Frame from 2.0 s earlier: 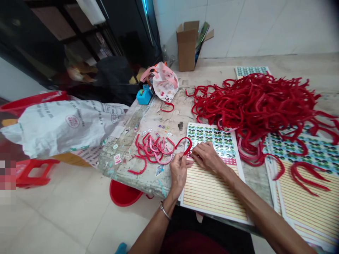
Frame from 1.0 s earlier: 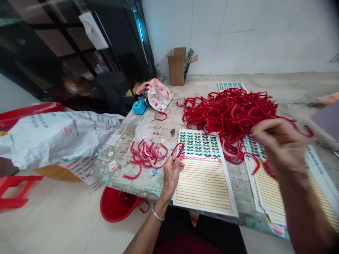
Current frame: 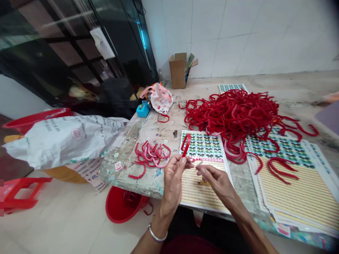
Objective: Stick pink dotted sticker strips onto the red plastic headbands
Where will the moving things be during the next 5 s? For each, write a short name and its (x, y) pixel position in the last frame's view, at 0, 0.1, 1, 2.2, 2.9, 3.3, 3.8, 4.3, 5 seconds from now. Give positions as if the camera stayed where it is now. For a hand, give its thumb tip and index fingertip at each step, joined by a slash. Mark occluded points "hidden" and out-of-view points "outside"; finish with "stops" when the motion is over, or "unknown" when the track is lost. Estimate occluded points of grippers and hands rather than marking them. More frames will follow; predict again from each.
red plastic headband: (187, 140) (187, 141) (190, 151) (190, 153) (190, 154) stops
pink dotted sticker strip: (196, 161) (196, 162) (199, 147) (199, 148) (202, 151) (208, 151) (209, 150) (204, 147) (201, 146)
left hand: (186, 160)/(188, 159) (186, 161)/(189, 161) (190, 166)/(195, 168) (193, 166)/(196, 168) (191, 164)/(194, 170) (191, 164)/(194, 170) (191, 165)/(193, 170) (191, 165)/(193, 171) (192, 169)/(195, 172)
right hand: (202, 171)/(197, 171) (205, 163)/(198, 166) (195, 154)/(192, 153) (195, 155)/(197, 157) (195, 155)/(193, 157) (197, 155)/(194, 155) (196, 155)/(194, 157) (193, 155)/(191, 154) (194, 155)/(192, 155)

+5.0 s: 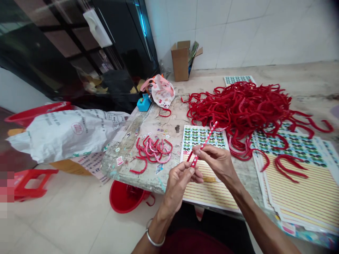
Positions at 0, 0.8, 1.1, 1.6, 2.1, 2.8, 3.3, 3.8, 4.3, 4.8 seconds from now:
red plastic headband: (192, 153) (194, 153) (194, 153) (196, 152) (195, 153) (197, 161) (194, 155) (193, 157) (192, 156) (194, 160)
pink dotted sticker strip: (206, 142) (209, 142) (206, 159) (211, 163) (205, 149) (204, 155) (214, 169) (210, 150) (202, 146) (206, 151)
left hand: (195, 167)/(199, 170) (197, 172)/(203, 178) (195, 171)/(201, 175) (195, 168)/(200, 172) (195, 172)/(202, 175) (199, 167)/(207, 168) (200, 168)/(206, 164) (198, 166)/(205, 168) (196, 168)/(202, 175) (199, 169)/(202, 174)
right hand: (198, 152)/(195, 152) (200, 154)/(197, 155) (202, 158)/(196, 153) (204, 162)/(198, 159) (203, 153)/(199, 154) (201, 159)/(197, 160) (203, 165)/(197, 160) (199, 158)/(197, 165) (198, 159)/(195, 151) (199, 159)/(196, 155)

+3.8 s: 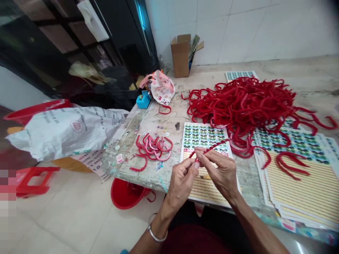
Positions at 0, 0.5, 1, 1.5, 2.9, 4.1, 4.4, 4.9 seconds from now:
red plastic headband: (194, 155) (193, 154) (195, 158) (197, 163) (197, 159) (195, 170) (186, 159) (169, 142)
pink dotted sticker strip: (211, 148) (203, 144) (207, 148) (204, 150) (199, 154) (195, 170) (187, 159) hidden
left hand: (199, 164)/(206, 166) (197, 166)/(202, 173) (200, 167)/(203, 172) (199, 169)/(205, 170) (197, 169)/(202, 177) (195, 178)/(202, 169) (187, 168)/(189, 157) (181, 154)/(182, 149)
right hand: (200, 156)/(198, 163) (198, 157)/(196, 149) (199, 157)/(197, 153) (199, 156)/(196, 152) (196, 163)/(198, 142) (198, 161)/(195, 153) (217, 150)/(212, 143) (268, 153)/(264, 153)

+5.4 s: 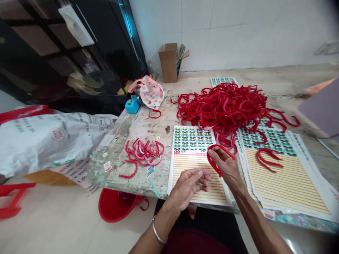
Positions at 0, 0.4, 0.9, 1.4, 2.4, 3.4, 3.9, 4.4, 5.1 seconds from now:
red plastic headband: (217, 147) (209, 148) (164, 145) (169, 141) (169, 139) (170, 138) (170, 138) (170, 140) (177, 137)
pink dotted sticker strip: (192, 153) (192, 153) (192, 153) (192, 153) (192, 153) (192, 153) (173, 147) (174, 150) (177, 159)
small yellow utility knife: (206, 177) (201, 177) (197, 177) (181, 153) (177, 151) (178, 150) (179, 149) (183, 150) (194, 150)
left hand: (203, 172)/(211, 174) (201, 172)/(209, 175) (169, 160)/(169, 160) (171, 153)/(171, 154) (174, 152)/(174, 153) (173, 152)/(174, 153) (173, 152)/(174, 153) (173, 151)/(175, 153) (178, 153)/(182, 154)
right hand: (209, 152)/(210, 152) (203, 150)/(203, 148) (198, 177)/(198, 180) (183, 150)/(182, 153) (178, 150)/(179, 152) stops

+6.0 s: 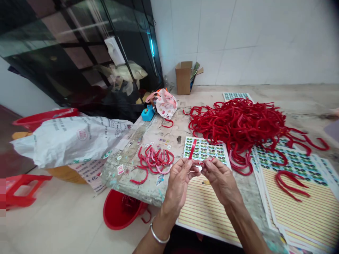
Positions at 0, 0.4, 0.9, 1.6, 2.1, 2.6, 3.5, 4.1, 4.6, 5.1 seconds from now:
red plastic headband: (193, 146) (187, 150) (186, 150) (188, 153) (189, 153) (190, 152) (190, 154) (192, 159) stops
pink dotted sticker strip: (200, 162) (199, 142) (194, 145) (196, 148) (197, 149) (203, 152) (203, 145) (209, 148) (207, 149) (200, 160)
left hand: (192, 161)/(194, 163) (188, 162)/(192, 165) (189, 162)/(191, 164) (190, 163)/(193, 165) (191, 164)/(193, 166) (190, 161)/(193, 168) (189, 162)/(194, 169) (195, 164)/(200, 168) (195, 169)/(200, 172) (195, 170)/(197, 176)
right hand: (207, 162)/(207, 163) (194, 154)/(195, 156) (190, 153)/(192, 155) (192, 154)/(192, 156) (193, 155)/(195, 158) (197, 155)/(193, 158) (196, 151)/(193, 150) (196, 161)/(192, 162) (198, 157)/(194, 159) (201, 161)/(196, 160)

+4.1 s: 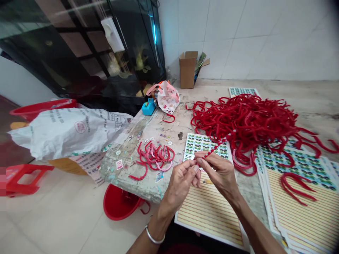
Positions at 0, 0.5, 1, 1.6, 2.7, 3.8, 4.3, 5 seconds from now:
red plastic headband: (196, 159) (197, 160) (198, 159) (195, 163) (202, 165) (202, 170) stops
pink dotted sticker strip: (215, 147) (213, 148) (205, 160) (211, 157) (215, 170) (205, 156) (210, 155) (213, 163)
left hand: (199, 165)/(205, 169) (199, 171)/(204, 174) (199, 172)/(200, 178) (200, 175)/(201, 182) (205, 174)/(209, 179) (203, 175)/(209, 174) (205, 177)/(210, 176) (207, 175)/(211, 171)
right hand: (200, 161)/(195, 162) (202, 157)/(198, 158) (206, 161)/(200, 160) (202, 162)/(196, 163) (206, 167)/(201, 162) (208, 160)/(202, 157) (208, 161)/(205, 161) (213, 166)/(211, 166)

